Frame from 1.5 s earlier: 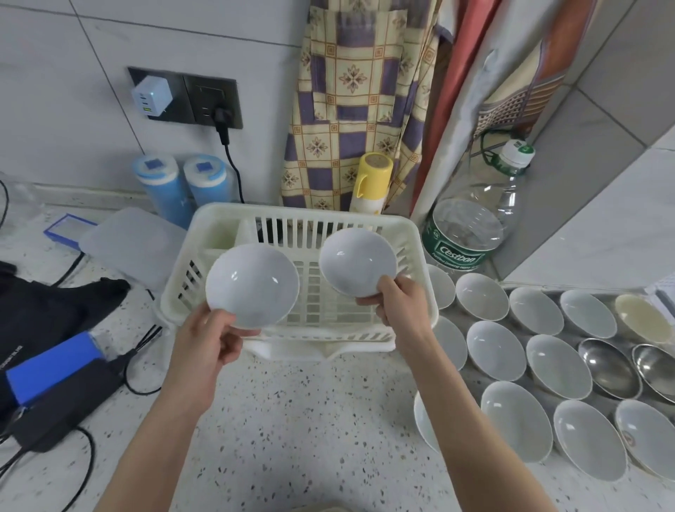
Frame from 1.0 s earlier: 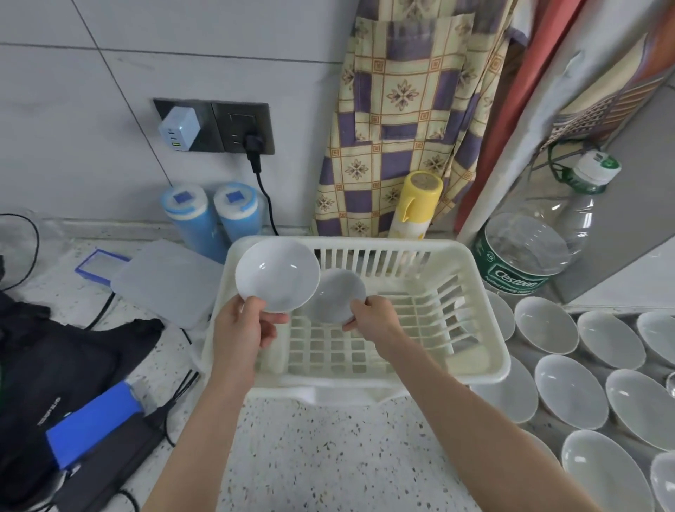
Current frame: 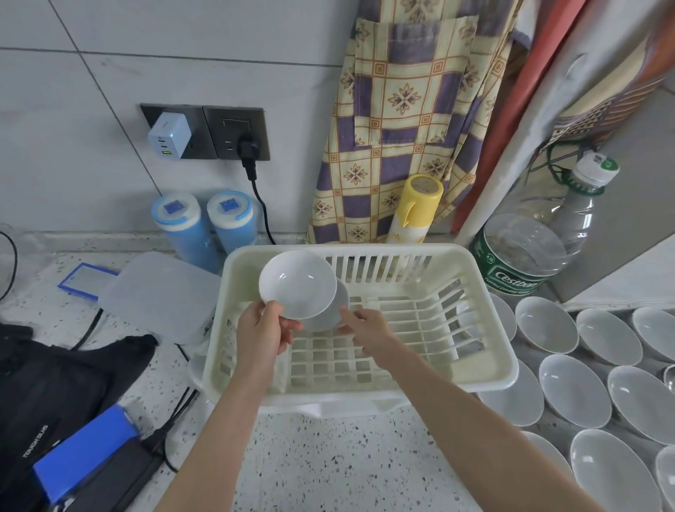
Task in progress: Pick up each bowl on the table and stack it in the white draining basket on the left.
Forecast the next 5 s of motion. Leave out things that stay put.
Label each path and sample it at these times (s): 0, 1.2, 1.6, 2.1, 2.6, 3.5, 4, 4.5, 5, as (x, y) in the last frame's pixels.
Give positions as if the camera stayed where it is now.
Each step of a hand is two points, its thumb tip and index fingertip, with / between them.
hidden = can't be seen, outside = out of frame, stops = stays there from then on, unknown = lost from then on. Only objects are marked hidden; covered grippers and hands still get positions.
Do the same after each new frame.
white ceramic bowl: (328, 306) (318, 326) stops
white ceramic bowl: (297, 284) (320, 296) (317, 299) (316, 299) (320, 307) stops
white ceramic bowl: (547, 452) (547, 452) (547, 452) (547, 452) (547, 452) (547, 452) (542, 485) (544, 499) (442, 432)
white ceramic bowl: (615, 472) (615, 472) (615, 472) (615, 472) (615, 472) (615, 472) (607, 477) (607, 481) (595, 432)
left hand: (277, 311)/(287, 301) (294, 314)/(294, 304) (297, 318)/(303, 326) (297, 321)/(303, 326) (284, 308)/(280, 288) (511, 499)/(489, 490) outside/(503, 488) outside/(492, 476) (407, 465)/(411, 433)
right hand: (343, 306)/(342, 320) (351, 306)/(343, 303) (346, 309)/(343, 295) (342, 314)/(337, 312) (376, 318)/(366, 317) outside outside/(608, 506) outside (597, 492)/(580, 477)

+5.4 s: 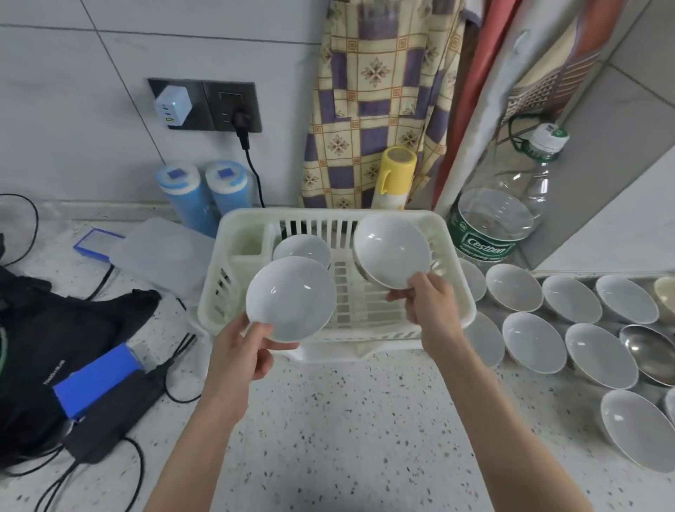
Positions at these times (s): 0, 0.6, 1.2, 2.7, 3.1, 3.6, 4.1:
white ceramic bowl: (291, 299) (242, 256) (269, 217) (305, 241) (304, 246) stops
white ceramic bowl: (391, 251) (310, 241) (307, 253) (300, 272) stops
left hand: (268, 324)/(276, 307) (232, 286)/(237, 275) (257, 242)/(266, 238) (282, 243)/(278, 230) (280, 256)/(277, 242) stops
right hand: (411, 282)/(397, 279) (335, 251)/(332, 239) (328, 264)/(316, 254) (336, 248)/(333, 237) (332, 253)/(333, 240) (332, 258)/(331, 249) (327, 249)/(326, 268)

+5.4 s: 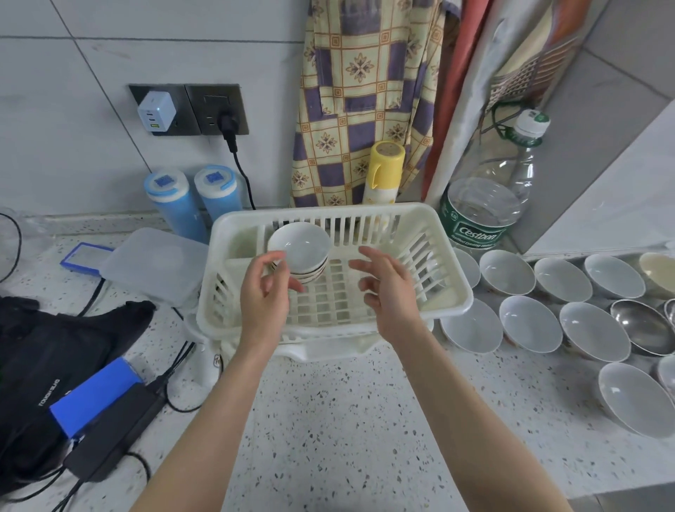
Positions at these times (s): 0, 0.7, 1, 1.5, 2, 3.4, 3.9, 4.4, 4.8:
white ceramic bowl: (471, 326) (471, 326) (471, 326) (475, 326) (501, 360) (306, 238) (300, 241) (308, 242) (331, 237)
white ceramic bowl: (530, 324) (530, 324) (530, 324) (543, 323) (580, 317) (381, 237) (369, 237) (379, 228) (403, 217)
left hand: (282, 261)/(287, 254) (457, 348)/(458, 352) (471, 347)/(454, 344) (467, 354)/(459, 342) (473, 371)/(470, 364) (304, 266)/(311, 256) (299, 269)/(308, 261) (305, 269)/(313, 260) (319, 260)/(324, 254)
right hand: (367, 261)/(357, 251) (533, 334)/(522, 332) (537, 353)/(527, 366) (537, 350)/(529, 348) (559, 351)/(553, 349) (386, 266)/(381, 271) (382, 275)/(376, 269) (376, 274)/(369, 271) (393, 242)/(382, 247)

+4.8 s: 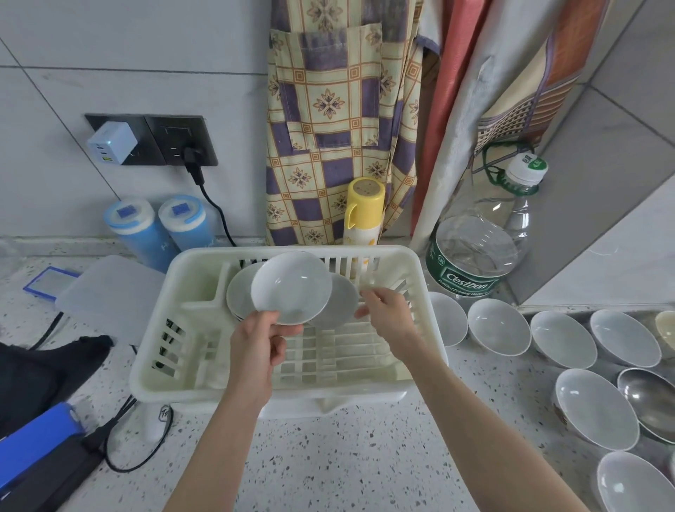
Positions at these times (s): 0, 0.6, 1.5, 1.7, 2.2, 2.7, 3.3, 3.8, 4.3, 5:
white ceramic bowl: (291, 288) (333, 284) (328, 297) (327, 297) (323, 306) stops
white ceramic bowl: (447, 319) (447, 319) (447, 319) (447, 319) (447, 319) (447, 319) (447, 319) (439, 319) (442, 340) (513, 422)
white ceramic bowl: (499, 326) (499, 326) (499, 326) (499, 326) (499, 326) (499, 326) (499, 326) (498, 327) (516, 330) (576, 319)
left hand: (276, 314)/(284, 306) (317, 303)/(318, 318) (312, 319)/(317, 322) (311, 321)/(317, 320) (318, 327)/(318, 322) (429, 391)/(439, 399) (460, 371)/(460, 373) (432, 346)/(427, 338) (434, 366)/(426, 355) (461, 438)/(468, 416)
right hand: (367, 291)/(356, 295) (366, 295)/(356, 292) (358, 300)/(358, 287) (356, 303)/(353, 305) (373, 307)/(367, 301) (513, 367)/(502, 364) (523, 382)/(519, 380) (507, 351)/(498, 351) (527, 362)/(518, 361) (592, 362)/(577, 361)

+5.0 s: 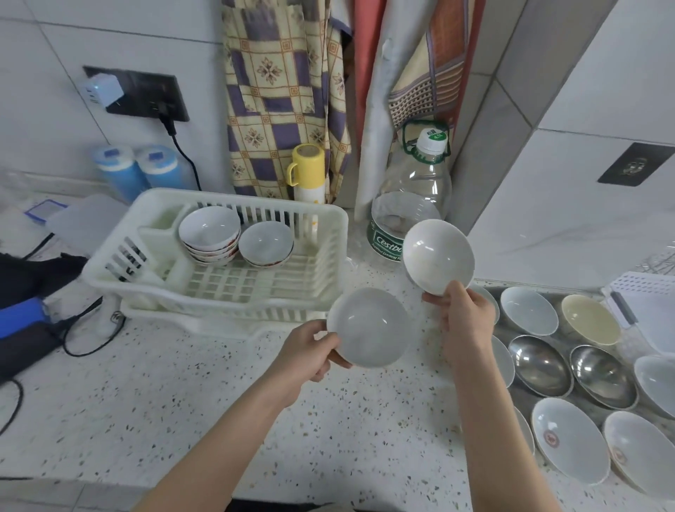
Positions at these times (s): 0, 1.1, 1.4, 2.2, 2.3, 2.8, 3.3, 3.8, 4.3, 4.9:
white ceramic bowl: (368, 327) (173, 223) (182, 216) (187, 217) (189, 218) (231, 220) (264, 226) (267, 231) stops
white ceramic bowl: (439, 257) (267, 229) (261, 230) (261, 233) (261, 235) (273, 240) (261, 256) stops
left hand: (333, 343)/(344, 328) (159, 250)/(170, 244) (168, 241)/(178, 236) (172, 241)/(183, 236) (173, 242)/(185, 235) (212, 241)/(221, 237) (243, 237)/(249, 239) (240, 244)/(240, 259) (246, 251)/(252, 255) (249, 254)/(254, 254)
right hand: (448, 294)/(439, 294) (289, 250)/(279, 254) (285, 249)/(276, 250) (284, 245)/(279, 249) (284, 246)/(279, 250) (285, 248)/(291, 243) (290, 238)/(291, 224) (291, 242)/(295, 231) (292, 241)/(297, 232) (294, 243)/(284, 257)

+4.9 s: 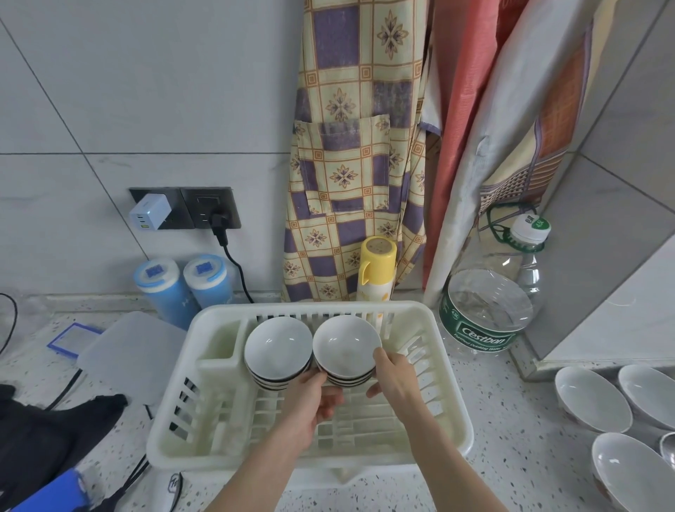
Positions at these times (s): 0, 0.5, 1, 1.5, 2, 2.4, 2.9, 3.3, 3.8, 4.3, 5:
white ceramic bowl: outside outside outside outside outside outside outside outside (462, 464) (258, 398) (242, 358)
white ceramic bowl: (634, 473) (634, 473) (634, 473) (634, 473) (634, 473) (634, 473) (634, 473) (635, 478) (604, 428) (379, 386) (312, 412)
left hand: (328, 375)/(333, 373) (323, 373)/(331, 375) (326, 401)/(337, 404) (468, 511)/outside outside outside outside outside outside/(455, 496) (234, 456)/(239, 433) (218, 401)/(217, 380)
right hand: (379, 354)/(370, 373) (377, 354)/(368, 366) (408, 366)/(411, 347) (553, 463)/(534, 442) outside outside outside outside (626, 489)/(612, 477) (418, 413)/(407, 431) (348, 416)/(348, 431)

